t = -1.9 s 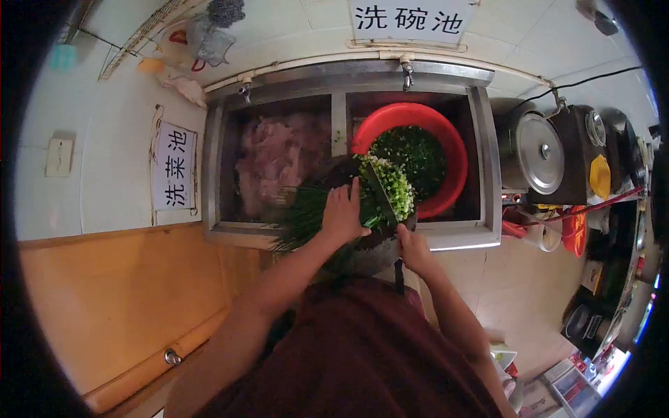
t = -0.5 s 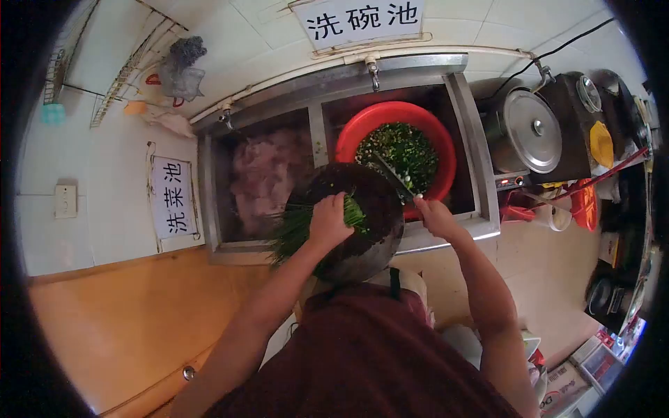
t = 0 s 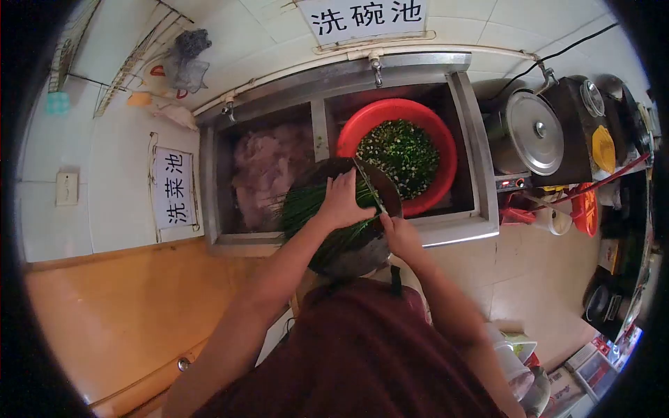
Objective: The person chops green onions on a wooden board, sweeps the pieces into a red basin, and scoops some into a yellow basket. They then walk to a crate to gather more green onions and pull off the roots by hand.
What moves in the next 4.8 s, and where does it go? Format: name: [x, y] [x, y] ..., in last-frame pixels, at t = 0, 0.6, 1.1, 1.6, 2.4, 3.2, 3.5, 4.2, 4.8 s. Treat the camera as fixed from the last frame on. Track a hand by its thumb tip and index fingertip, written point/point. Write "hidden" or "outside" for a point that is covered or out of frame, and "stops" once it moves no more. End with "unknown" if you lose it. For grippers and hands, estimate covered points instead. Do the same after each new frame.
kitchen cleaver: [370, 188] [386, 193] [383, 188] [380, 189] [376, 195] [370, 193] [358, 172] [372, 196] [357, 165]
bunch of green onions: [326, 210] [325, 213] [348, 220] [329, 205] [320, 212] stops
left hand: [369, 211]/[352, 171] [357, 184]/[350, 169] [373, 218]/[356, 166] [367, 211]/[360, 169] [353, 180]/[349, 180] [355, 179]/[350, 179] [355, 181]/[351, 180] [353, 180]/[348, 178] [359, 183]/[347, 173]
right hand: [383, 216]/[388, 230] [392, 220]/[396, 230] [383, 223]/[385, 214] [378, 221]/[378, 225] [390, 223]/[391, 236] [387, 221]/[390, 234] [371, 192]/[377, 209] [388, 224]/[392, 241] [372, 189]/[376, 208]

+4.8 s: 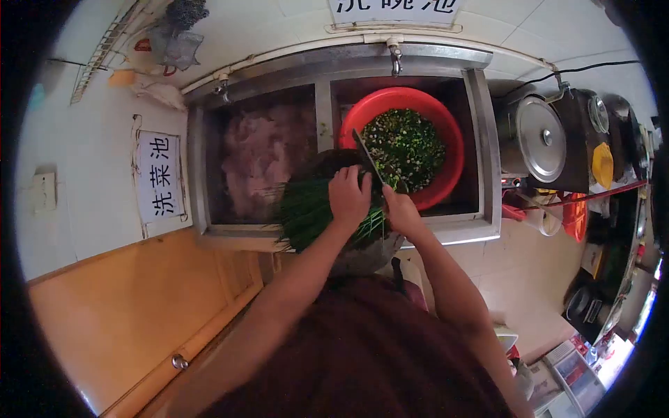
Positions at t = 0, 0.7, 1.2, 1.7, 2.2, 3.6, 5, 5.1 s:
kitchen cleaver: [368, 160] [377, 192] [373, 181] [386, 182] [381, 195] [377, 197] [377, 174] [386, 178]
left hand: [369, 180]/[357, 168] [367, 211]/[358, 169] [371, 214]/[358, 169] [358, 181]/[354, 174] [358, 180]/[353, 177] [356, 181]/[353, 179] [363, 184]/[344, 163] [373, 205]/[350, 163]
right hand: [384, 189]/[385, 207] [390, 222]/[388, 240] [388, 211]/[387, 224] [401, 217]/[398, 236] [401, 236]/[398, 252] [396, 231]/[397, 252] [393, 207]/[390, 229] [405, 212]/[400, 234]

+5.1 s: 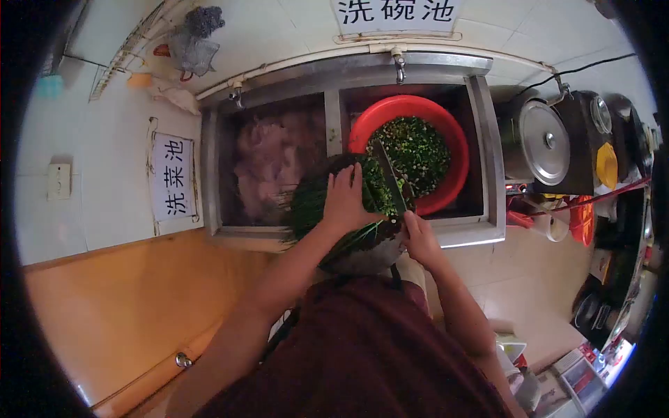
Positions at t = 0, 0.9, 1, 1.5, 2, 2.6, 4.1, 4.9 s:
kitchen cleaver: [391, 179] [367, 182] [367, 182] [376, 201] [380, 199] [380, 202] [359, 178] [358, 171]
left hand: [379, 206]/[357, 165] [361, 211]/[355, 182] [360, 212]/[354, 183] [369, 216]/[354, 174] [353, 184]/[350, 182] [353, 185]/[351, 184] [351, 185]/[348, 184] [349, 182]/[346, 182]
right hand: [408, 211]/[405, 233] [382, 211]/[383, 226] [380, 211]/[381, 222] [391, 230]/[392, 245] [395, 232]/[395, 248] [395, 234]/[396, 251] [375, 207]/[381, 225] [367, 204]/[373, 212]

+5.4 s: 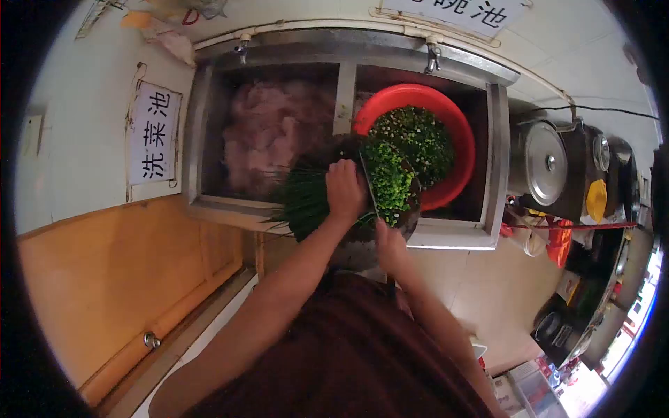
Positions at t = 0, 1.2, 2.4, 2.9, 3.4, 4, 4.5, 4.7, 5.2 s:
kitchen cleaver: [368, 186] [391, 196] [372, 186] [365, 167] [355, 160] [370, 198] [364, 202] [358, 181] [364, 202]
left hand: [357, 172]/[354, 170] [367, 205]/[352, 158] [351, 173]/[348, 170] [349, 172]/[346, 169] [350, 172]/[348, 170] [345, 175]/[341, 174] stops
right hand: [379, 220]/[378, 239] [403, 235]/[394, 259] [385, 232]/[387, 250] [375, 200]/[373, 222] [364, 190]/[365, 211] [383, 237]/[380, 258] [374, 239]/[373, 255] [368, 216]/[368, 233] [376, 241]/[375, 262]

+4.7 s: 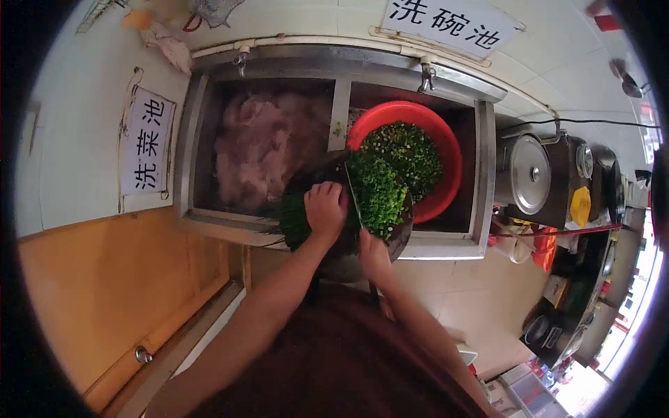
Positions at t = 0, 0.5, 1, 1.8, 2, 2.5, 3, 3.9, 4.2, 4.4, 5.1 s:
kitchen cleaver: [353, 196] [360, 217] [346, 183] [354, 213] [354, 213] [358, 192] [339, 170] [363, 183] [384, 207] [380, 218] [370, 210]
left hand: [343, 190]/[340, 188] [339, 190]/[336, 189] [343, 190]/[332, 180] [332, 194]/[330, 189] [333, 197]/[331, 191] [335, 197]/[333, 192] [335, 202]/[332, 194] [336, 198]/[329, 188] [340, 229]/[331, 186] [334, 228]/[333, 187] [330, 212]/[330, 199]
right hand: [364, 230]/[362, 246] [372, 254]/[370, 274] [345, 221]/[348, 207] [368, 250]/[363, 265] [366, 251]/[360, 265] [371, 230]/[365, 253] [348, 200]/[347, 217] [370, 224]/[366, 241] [393, 244]/[383, 266] [389, 253]/[378, 273] [377, 250]/[370, 268]

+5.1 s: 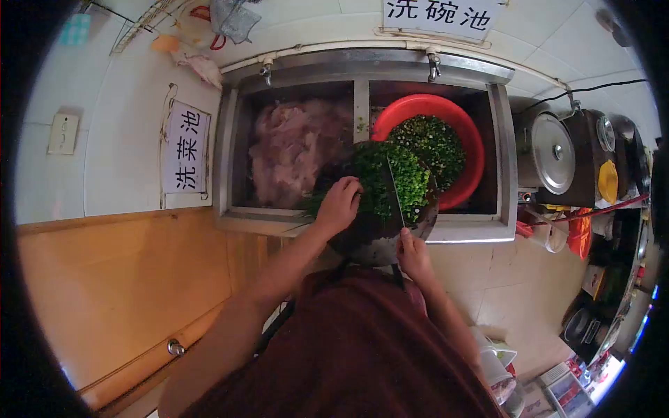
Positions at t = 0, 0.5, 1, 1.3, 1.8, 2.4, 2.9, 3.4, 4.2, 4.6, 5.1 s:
kitchen cleaver: [395, 192] [391, 198] [374, 197] [369, 191] [370, 196] [373, 174] [354, 166] [364, 197] [353, 190] [359, 193] [357, 162]
left hand: [357, 196]/[356, 184] [356, 198]/[362, 187] [358, 183]/[355, 181] [358, 182]/[355, 180] [355, 182]/[352, 178] [353, 183]/[349, 179] [355, 191]/[351, 187] [350, 190]/[348, 185] [349, 193]/[346, 186] stops
right hand: [403, 230]/[399, 250] [397, 235]/[393, 255] [387, 234]/[384, 252] [379, 222]/[378, 239] [384, 229]/[383, 249] [384, 208]/[385, 229] [364, 193]/[367, 217] [374, 231]/[374, 250] [361, 220]/[365, 237] [372, 229]/[370, 247] [368, 195]/[366, 223]

